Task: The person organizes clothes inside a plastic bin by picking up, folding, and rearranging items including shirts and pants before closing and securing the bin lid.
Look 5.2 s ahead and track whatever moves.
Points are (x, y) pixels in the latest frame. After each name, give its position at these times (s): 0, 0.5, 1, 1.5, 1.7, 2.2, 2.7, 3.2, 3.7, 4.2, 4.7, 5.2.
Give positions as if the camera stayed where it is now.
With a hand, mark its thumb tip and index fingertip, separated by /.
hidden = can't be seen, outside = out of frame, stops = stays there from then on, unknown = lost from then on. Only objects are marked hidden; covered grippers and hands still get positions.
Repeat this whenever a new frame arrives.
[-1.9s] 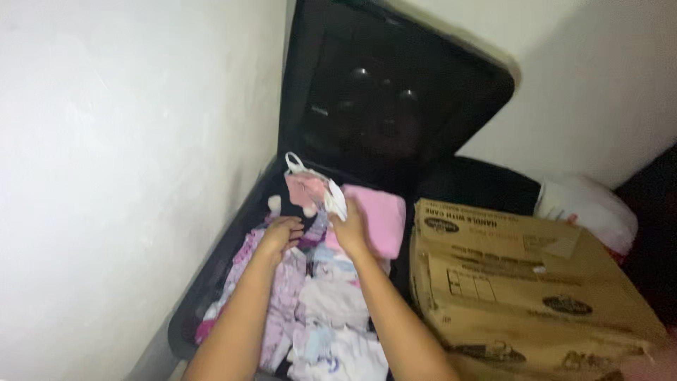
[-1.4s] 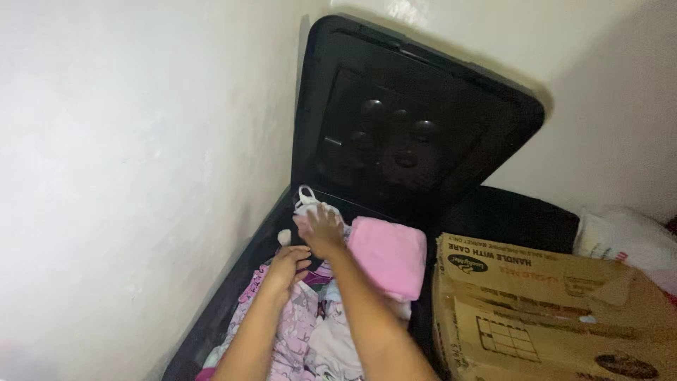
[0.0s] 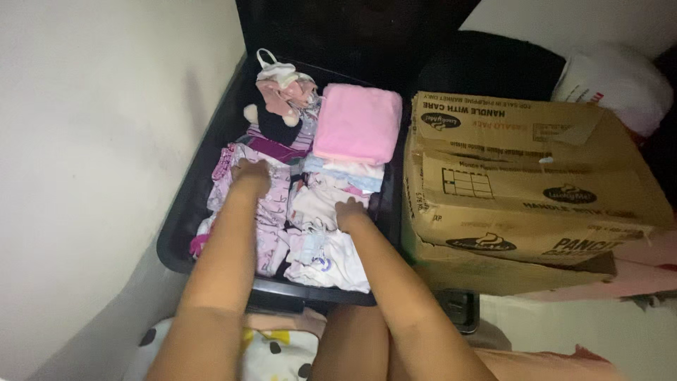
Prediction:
black garment: hidden (283, 252) (283, 252) (293, 248) (289, 244) (298, 245) (277, 236) (314, 175) (368, 115) (337, 136) stops
left hand: (261, 183)/(262, 169) (278, 223)/(279, 216) (252, 251)/(271, 247) (279, 260)/(294, 250) (273, 249)/(286, 220) (294, 258)/(301, 237) (257, 239)/(267, 224) (278, 179)/(282, 174) (277, 204)/(281, 198) (290, 221)/(293, 218) (266, 248)/(281, 240) (266, 244)/(283, 233)
right hand: (344, 222)/(338, 209) (300, 236)/(299, 235) (310, 260)/(304, 259) (307, 257)/(308, 247) (313, 258)/(314, 248) (309, 253)/(314, 239) (307, 257)/(301, 243) (336, 140)/(357, 117) (394, 51)/(453, 21) (310, 196)/(308, 194) (304, 253)/(319, 247) (295, 257)/(297, 254)

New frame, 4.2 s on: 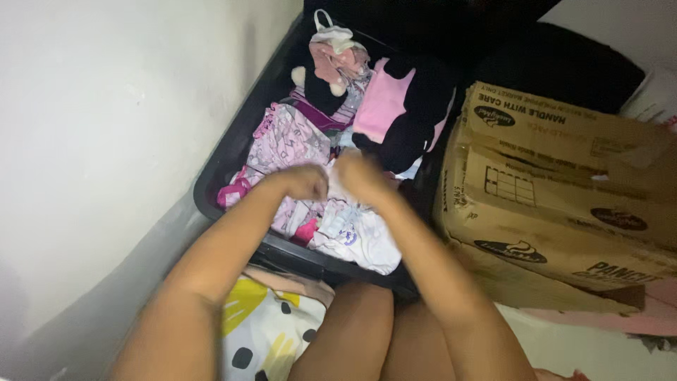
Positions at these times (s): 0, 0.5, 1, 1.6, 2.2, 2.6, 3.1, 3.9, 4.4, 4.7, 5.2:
hot pink garment: (306, 231) (306, 231) (305, 229) (336, 175) (415, 89) stops
left hand: (317, 194)/(320, 191) (288, 216)/(303, 211) (290, 213)/(307, 204) (293, 214)/(307, 202) (303, 216)/(309, 207) (301, 214)/(310, 202) (295, 211)/(312, 207) (297, 212)/(309, 207) (287, 199)/(300, 199) (284, 192)/(297, 193) (282, 184)/(294, 187)
right hand: (345, 174)/(342, 171) (327, 229)/(341, 226) (313, 230)/(315, 228) (356, 153)/(350, 140) (338, 180)/(343, 178) (334, 221)/(339, 207) (338, 225)/(339, 223) (343, 226)/(341, 226) (324, 215)/(315, 204) (327, 224)/(315, 219) (313, 212)/(313, 180)

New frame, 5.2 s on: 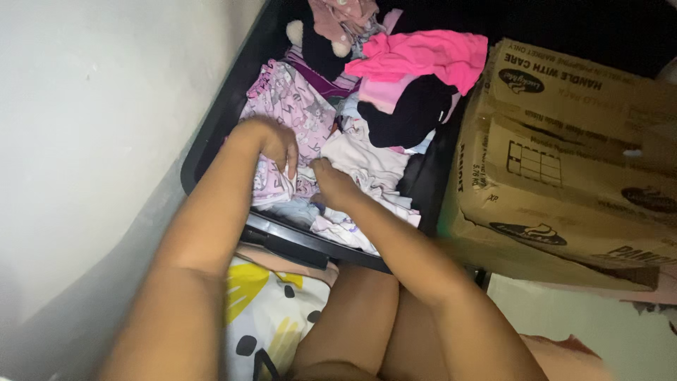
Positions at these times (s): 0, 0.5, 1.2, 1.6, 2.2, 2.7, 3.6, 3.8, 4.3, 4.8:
stack of pink-trimmed patterned clothes: (269, 179) (269, 179) (275, 181) (262, 172) (317, 123) (424, 122) (408, 80) (414, 75) (423, 74) (422, 75)
folded pale pink and white clothes: hidden hidden hidden hidden hidden (326, 187) (326, 187) (326, 187) (326, 187) (312, 175)
left hand: (276, 173)/(290, 176) (275, 176)/(288, 177) (290, 179)/(300, 160) (296, 214)/(270, 160) (331, 139)/(340, 110) (437, 159)/(417, 124) (301, 157)/(313, 112) (305, 153)/(313, 107) (280, 196)/(277, 178) (270, 162)/(280, 151)
right hand: (312, 202)/(311, 166) (319, 205)/(305, 200) (300, 209)/(293, 178) (288, 194)/(292, 181) (367, 124)/(316, 117) (405, 123)/(391, 107) (391, 103)/(379, 92) (397, 101)/(384, 88) (401, 102)/(391, 88) (404, 104)/(393, 89)

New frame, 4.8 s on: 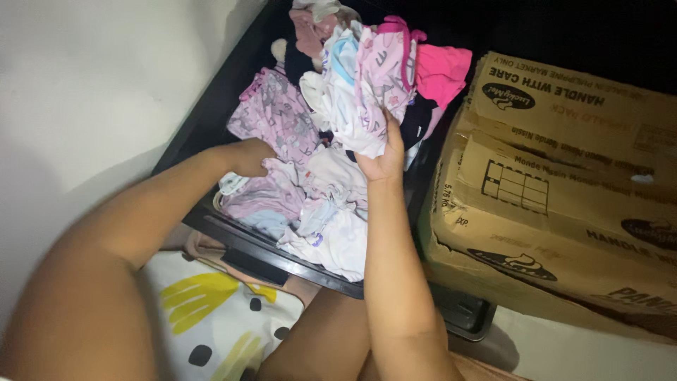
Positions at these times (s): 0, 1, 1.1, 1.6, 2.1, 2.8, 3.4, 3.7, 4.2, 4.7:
stack of pink-trimmed patterned clothes: (368, 87) (360, 87) (359, 88) (359, 84) (362, 87) (350, 97) (354, 125) (356, 131) (356, 102) (373, 108)
folded pale pink and white clothes: (267, 190) (291, 201) (291, 204) (258, 167) (222, 171) (185, 128) (327, 75) (328, 81) (404, 69) (431, 73)
left hand: (264, 174)/(275, 164) (293, 217)/(289, 193) (301, 228)/(290, 188) (248, 157)/(269, 150) (221, 147)/(243, 136) (192, 88)/(205, 70) (329, 119)/(356, 86) (346, 153)/(364, 119) (253, 189)/(245, 184) (263, 153)/(266, 150)
right hand: (391, 116)/(379, 101) (381, 114)/(371, 102) (383, 114)/(372, 104) (379, 114)/(370, 103) (383, 113)/(371, 100) (365, 118)/(354, 106) (404, 116)/(369, 97) (373, 112)/(351, 103) (415, 118)/(392, 96) (424, 120)/(406, 91)

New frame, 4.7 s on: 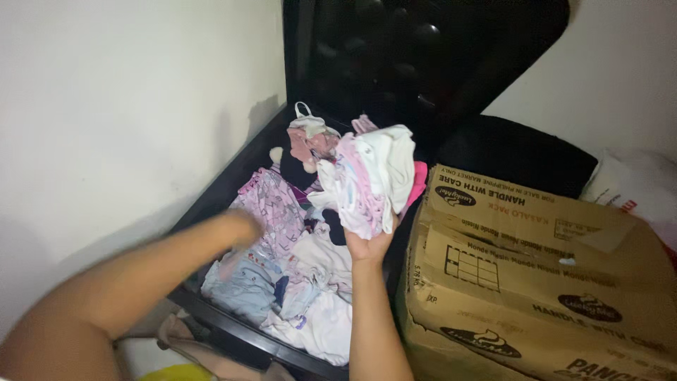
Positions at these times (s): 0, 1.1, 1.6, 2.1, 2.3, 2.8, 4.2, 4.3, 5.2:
folded pale pink and white clothes: (383, 169) (383, 167) (379, 162) (378, 161) (377, 162) (375, 162) stops
white and pale blue garment: hidden hidden hidden hidden hidden hidden (260, 208) (257, 197) (259, 166)
light blue garment: (245, 286) (245, 286) (245, 286) (240, 239) (240, 238) (233, 256) stops
left hand: (254, 235)/(257, 232) (276, 251)/(266, 240) (253, 319)/(284, 272) (236, 249)/(259, 240) (236, 248)/(264, 236) (250, 304)/(259, 286) (231, 212)/(251, 200) (236, 201)/(246, 190) (264, 151)/(266, 135)

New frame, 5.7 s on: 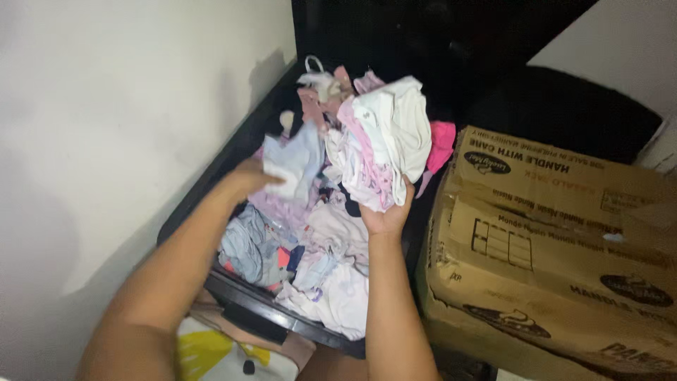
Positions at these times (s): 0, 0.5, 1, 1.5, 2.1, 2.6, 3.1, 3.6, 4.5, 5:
white and pale blue garment: (292, 167) (290, 178) (297, 181) (293, 192) (273, 155) (285, 155) stops
light blue garment: (249, 246) (249, 246) (249, 246) (249, 246) (249, 246) (249, 246) (262, 256) (292, 208) (276, 253) (288, 205)
left hand: (282, 178)/(277, 171) (295, 171)/(285, 150) (300, 189)/(275, 160) (295, 181)/(298, 181) (283, 153)/(275, 139) (245, 254)/(259, 216) (244, 253)/(259, 238) (263, 219)/(282, 197) (271, 264)/(287, 252) (274, 186)/(291, 177)

